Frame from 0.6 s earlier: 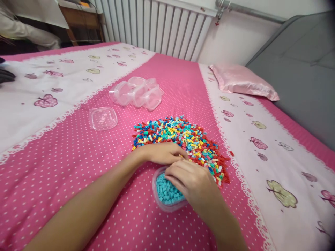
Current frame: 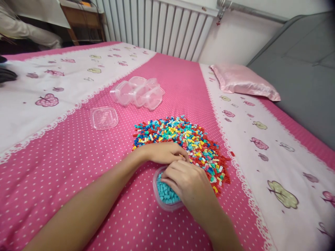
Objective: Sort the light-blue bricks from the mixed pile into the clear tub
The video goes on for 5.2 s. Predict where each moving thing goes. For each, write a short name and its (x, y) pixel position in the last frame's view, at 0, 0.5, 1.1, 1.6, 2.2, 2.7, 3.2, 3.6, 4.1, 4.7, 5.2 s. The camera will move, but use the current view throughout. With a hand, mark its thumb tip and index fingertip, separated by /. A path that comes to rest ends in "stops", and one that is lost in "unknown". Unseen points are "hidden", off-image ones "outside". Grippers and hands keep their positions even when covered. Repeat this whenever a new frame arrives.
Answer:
left hand: (184, 162)/(189, 171) (183, 164)/(190, 172) (181, 153)/(184, 159) (166, 133)/(169, 134) (176, 138)/(176, 134) (174, 135)/(176, 136) (192, 149)/(190, 144) (178, 136)/(180, 135) (178, 138)/(179, 135) stops
right hand: (163, 177)/(165, 182) (169, 173)/(164, 179) (177, 173)/(172, 178) (203, 146)/(198, 147) (195, 147)/(189, 148) (194, 147)/(189, 149) (193, 149)/(189, 148) (193, 151)/(196, 154) (193, 150)/(197, 153) (195, 149)/(197, 150) (194, 148)/(197, 150)

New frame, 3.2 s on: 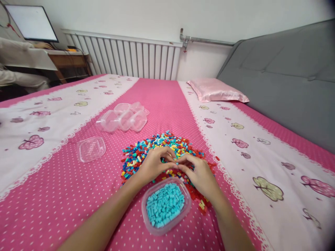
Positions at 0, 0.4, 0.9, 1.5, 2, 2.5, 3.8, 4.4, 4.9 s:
light-blue brick: (177, 164) (180, 166) (179, 165) (180, 163) (179, 163) (180, 162) (178, 162) (175, 171) (157, 195)
light-blue brick: hidden hidden hidden hidden hidden (167, 155) (174, 160) (171, 154) hidden
left hand: (179, 165)/(176, 160) (165, 154)/(167, 153) (166, 156)/(167, 153) (166, 156)/(167, 152) (167, 158)/(167, 155) (167, 156)/(167, 155) (179, 162)/(175, 163) (173, 157)/(172, 160) (173, 158)/(173, 160)
right hand: (179, 165)/(175, 165) (180, 167)/(182, 169) (179, 166)/(182, 169) (180, 164)/(182, 165) (179, 164)/(182, 165) (181, 162)/(183, 165) (179, 164)/(175, 161) (178, 169)/(177, 172) (160, 196)/(160, 197)

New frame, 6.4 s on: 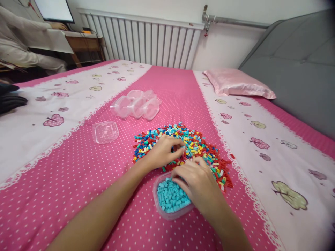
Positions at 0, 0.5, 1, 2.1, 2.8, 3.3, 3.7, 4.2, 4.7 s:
left hand: (186, 149)/(184, 153) (185, 149)/(183, 153) (185, 148)/(183, 153) (185, 140)/(182, 155) (185, 141)/(182, 155) (184, 140)/(182, 153) (176, 142)/(177, 141) (179, 152)/(183, 146) (179, 150)/(180, 151)
right hand: (174, 177)/(174, 180) (173, 178)/(169, 184) (177, 173)/(172, 180) (184, 168)/(183, 170) (174, 182)/(175, 185) (171, 183)/(171, 185) (188, 165)/(187, 168) (202, 151)/(197, 150) (203, 149)/(198, 149)

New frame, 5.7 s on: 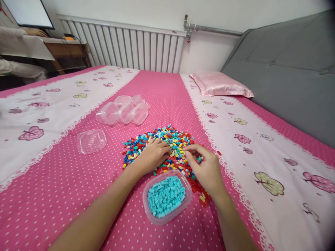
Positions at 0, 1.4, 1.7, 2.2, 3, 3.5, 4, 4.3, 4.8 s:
light-blue brick: hidden (177, 158) (177, 160) (163, 184) hidden hidden hidden hidden hidden
left hand: (170, 155)/(169, 157) (180, 160)/(177, 159) (180, 160)/(173, 161) (174, 159)/(169, 159) (174, 160)/(169, 160) (166, 152)/(168, 149) (160, 147)/(164, 148) (164, 151)/(166, 150) (165, 150)/(166, 151)
right hand: (188, 153)/(183, 152) (179, 158)/(179, 160) (180, 161)/(180, 163) (165, 186)/(165, 187) (164, 182)/(163, 184) (184, 159)/(182, 162) (190, 156)/(188, 159) (188, 159)/(184, 160) (188, 158)/(185, 159)

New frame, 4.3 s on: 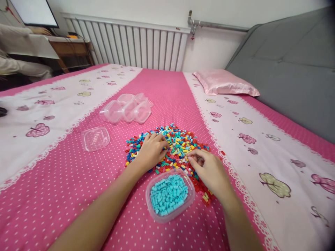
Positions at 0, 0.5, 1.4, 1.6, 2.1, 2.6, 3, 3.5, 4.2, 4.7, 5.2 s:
left hand: (167, 150)/(168, 149) (168, 149)/(168, 150) (182, 157)/(174, 158) (176, 155)/(174, 156) (172, 152)/(172, 153) (172, 152)/(172, 154) (171, 151)/(171, 153) (162, 143)/(163, 144) (161, 146)/(165, 148) (160, 147)/(163, 148) (164, 143)/(164, 145)
right hand: (191, 158)/(187, 159) (191, 157)/(188, 158) (180, 158)/(176, 158) (182, 158)/(177, 157) (170, 177)/(170, 179) (169, 179)/(170, 177) (172, 178)/(171, 179) (168, 179)/(168, 183) (186, 159)/(184, 162) stops

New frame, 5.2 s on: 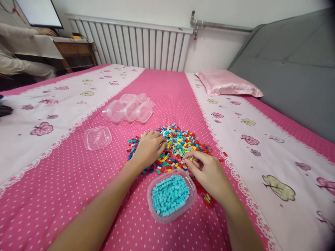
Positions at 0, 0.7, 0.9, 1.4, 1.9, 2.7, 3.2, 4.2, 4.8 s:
left hand: (166, 143)/(165, 145) (186, 161)/(183, 160) (185, 161)/(181, 161) (181, 150)/(178, 155) (180, 152)/(176, 157) (169, 142)/(167, 147) (165, 148)/(168, 146) (165, 149)/(167, 150) (167, 152)/(164, 149)
right hand: (187, 161)/(184, 164) (187, 159)/(184, 159) (187, 160)/(187, 164) (181, 173)/(181, 178) (178, 175)/(177, 178) (181, 172)/(177, 176) (182, 170)/(179, 174) stops

